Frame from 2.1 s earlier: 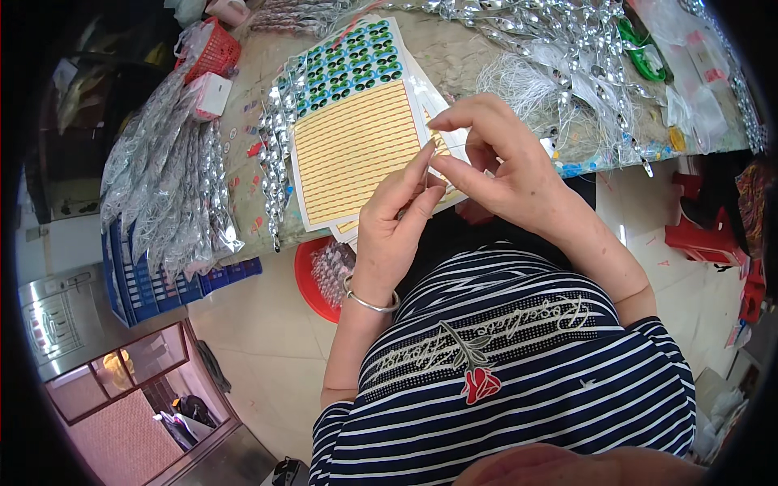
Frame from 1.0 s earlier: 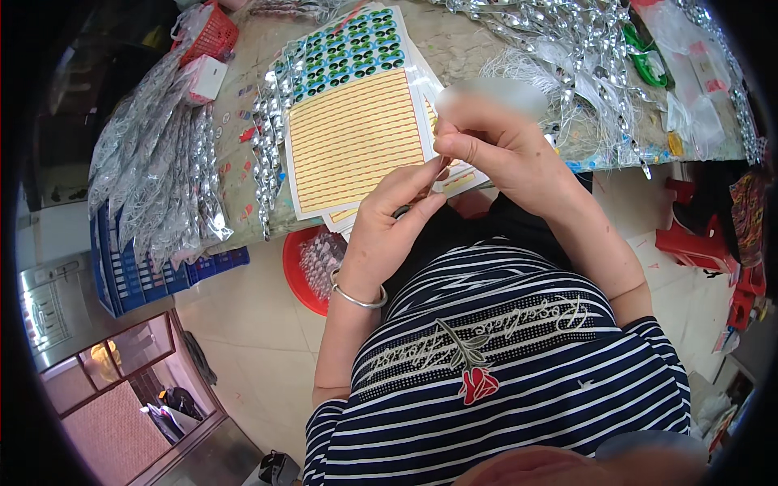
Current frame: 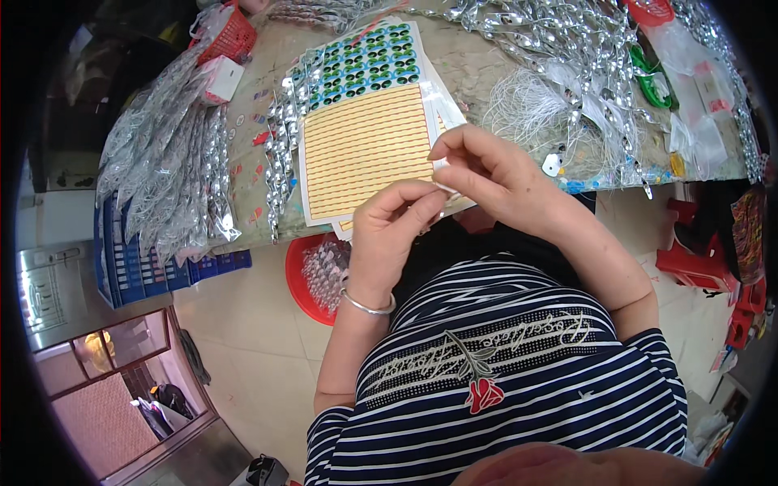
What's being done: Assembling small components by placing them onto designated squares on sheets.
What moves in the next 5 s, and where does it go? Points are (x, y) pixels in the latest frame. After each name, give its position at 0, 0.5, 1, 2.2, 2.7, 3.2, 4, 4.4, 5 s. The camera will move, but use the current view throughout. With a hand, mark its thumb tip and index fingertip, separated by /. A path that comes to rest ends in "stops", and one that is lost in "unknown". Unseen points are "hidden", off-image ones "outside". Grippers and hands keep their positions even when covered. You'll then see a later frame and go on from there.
silver spiral rod: (433, 219) (398, 220) hidden hidden hidden hidden hidden hidden hidden
thin white string: (445, 188) (472, 166) (466, 162) (460, 181) (460, 185) (461, 174) (468, 172) (464, 177) (456, 185)
left hand: (437, 201)/(440, 195) (399, 201)/(406, 195) (439, 188)/(445, 185) (454, 198)/(461, 194) (455, 202)/(464, 194) (444, 193)/(449, 180) (437, 194)/(440, 183) (451, 194)/(453, 183) (445, 192)/(447, 189)
right hand: (446, 172)/(445, 165) (540, 140)/(540, 144) (491, 149)/(489, 148) (463, 169)/(459, 163) (459, 176)/(458, 171) (481, 149)/(467, 155) (502, 155)/(506, 149) (484, 174)/(484, 179) (470, 183)/(472, 175)

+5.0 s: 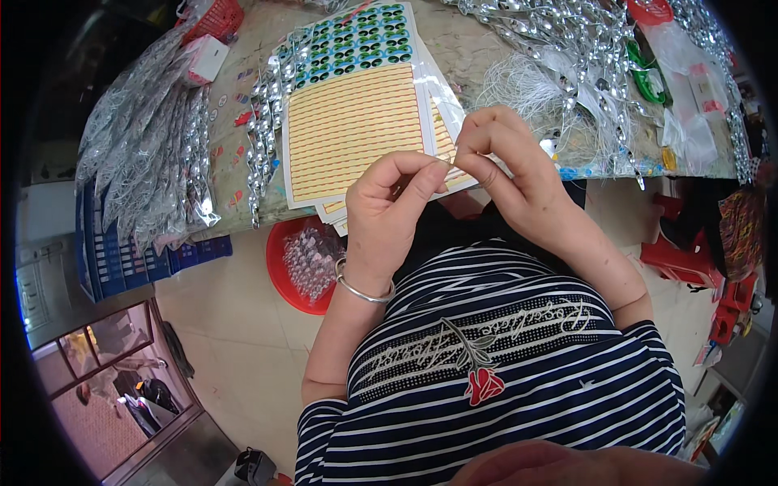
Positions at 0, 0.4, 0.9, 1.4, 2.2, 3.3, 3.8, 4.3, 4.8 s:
silver spiral rod: hidden hidden hidden hidden hidden (453, 202) (411, 197) (262, 113) hidden
thin white string: (451, 164) (446, 167) (442, 156) (437, 166) (444, 164) (511, 151) hidden hidden hidden
left hand: (439, 171)/(442, 168) (442, 179)/(444, 179) (431, 173)/(432, 167) (434, 181)/(434, 176) (433, 173)/(438, 169) (436, 224)/(443, 219) (388, 233)/(398, 221) (271, 127)/(273, 123) (258, 134)/(250, 110)
right hand: (466, 162)/(468, 154) (453, 159)/(453, 161) (466, 152)/(456, 144) (456, 173)/(453, 164) (458, 162)/(455, 165) (563, 79)/(556, 87) (568, 72)/(553, 62) (531, 107)/(519, 106) (525, 61)/(516, 70)

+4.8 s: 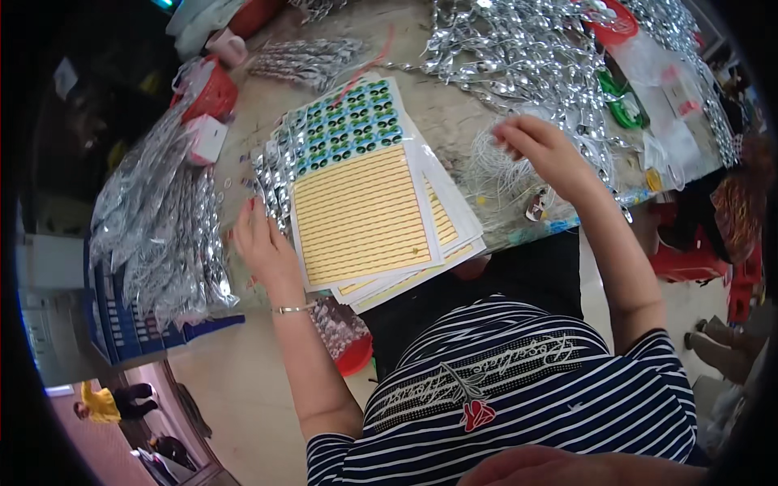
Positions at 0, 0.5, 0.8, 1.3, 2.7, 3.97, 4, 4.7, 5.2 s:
silver spiral rod: hidden (470, 50) (451, 83) (398, 180) (405, 225) (383, 227) (384, 228) (412, 215) (412, 217)
thin white string: hidden hidden hidden hidden (438, 211) (418, 229) (418, 230) (434, 212) (433, 216)
left hand: (269, 222)/(259, 200) (336, 251)/(339, 237) (351, 237)/(342, 214) (407, 214)/(399, 171) (428, 230)/(415, 197) (411, 235)/(412, 233) (410, 235)/(412, 234) (411, 241)/(412, 202) (408, 241)/(412, 205)
right hand: (506, 131)/(499, 139) (472, 53)/(470, 48) outside (422, 173)/(413, 170) (450, 208)/(449, 213) (434, 248)/(423, 230) (432, 251)/(424, 237) (459, 227)/(457, 226) (457, 232)/(457, 232)

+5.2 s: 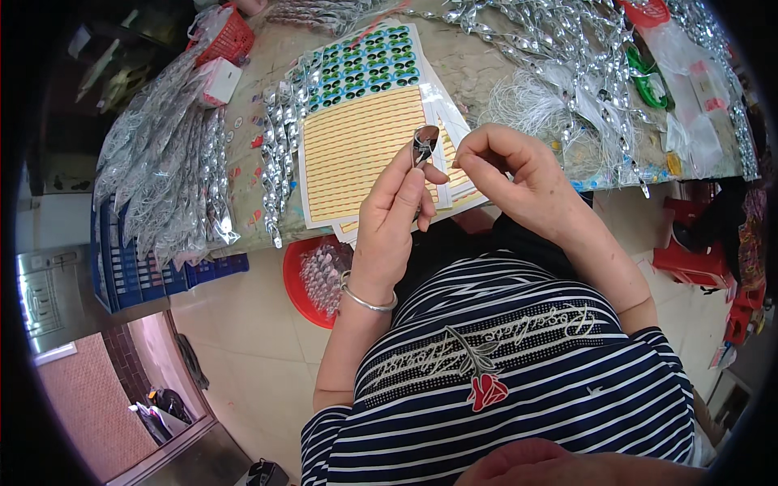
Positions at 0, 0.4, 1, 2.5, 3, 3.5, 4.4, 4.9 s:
silver spiral rod: (422, 148) (422, 151) (433, 155) (408, 220) (446, 186) hidden hidden hidden
thin white string: (444, 148) (443, 154) (444, 147) (448, 191) (460, 178) (471, 167) (466, 174) (471, 176)
left hand: (415, 171)/(423, 138) (415, 175)/(423, 142) (426, 180)/(432, 147) (403, 202)/(412, 194) (430, 193)/(441, 181) (440, 199)/(450, 194) (448, 184)/(459, 179) (457, 191)/(466, 186)
right hand: (468, 167)/(467, 168) (468, 168)/(465, 171) (467, 160)/(467, 165) (484, 186)/(480, 181) (485, 170)/(483, 168) (498, 139)/(496, 142) (484, 169)/(473, 153) (479, 171)/(475, 165)

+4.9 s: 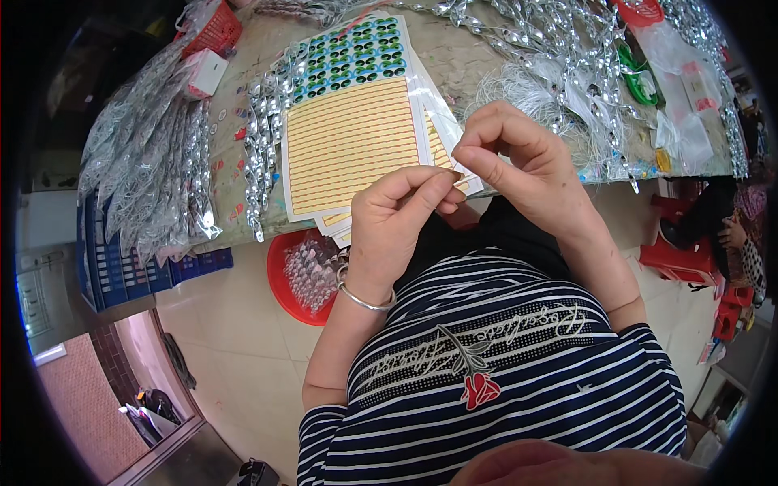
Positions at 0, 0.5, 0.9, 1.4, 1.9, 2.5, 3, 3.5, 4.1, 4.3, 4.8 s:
thin white string: (457, 165) (457, 167) (455, 175) (453, 162) (452, 166) (457, 164) (441, 174) (444, 176) (445, 182) (442, 171) (439, 176)
right hand: (466, 160)/(461, 154) (463, 153)/(460, 153) (455, 157)/(451, 159) (455, 148)/(452, 150) (468, 160)/(450, 153) (491, 147)/(497, 144) (456, 192)/(456, 185) (461, 174)/(464, 169) (444, 167)/(439, 170) (462, 156)/(454, 153) (459, 181)/(456, 170)

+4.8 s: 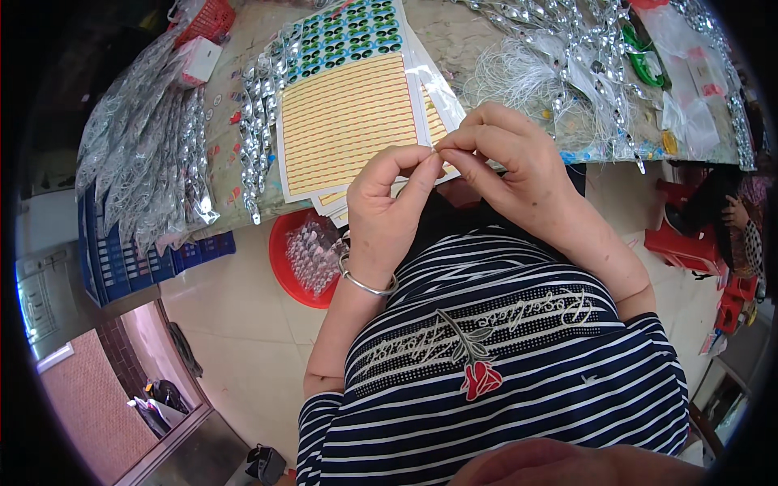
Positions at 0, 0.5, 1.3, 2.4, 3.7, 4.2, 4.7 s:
thin white string: (436, 151) (440, 173) (446, 152) hidden hidden hidden hidden
silver spiral rod: hidden hidden hidden hidden (428, 92) (470, 194) (412, 166)
left hand: (434, 166)/(434, 158) (433, 166)/(432, 157) (434, 166)/(439, 158) (296, 167)/(296, 156) (437, 96)/(434, 46) (492, 219)/(492, 146) (407, 197)/(400, 161)
right hand: (458, 155)/(454, 144) (448, 157)/(454, 146) (453, 144)/(453, 146) (530, 64)/(512, 62) (452, 133)/(453, 128) (485, 169)/(474, 193) (483, 100)/(477, 89)

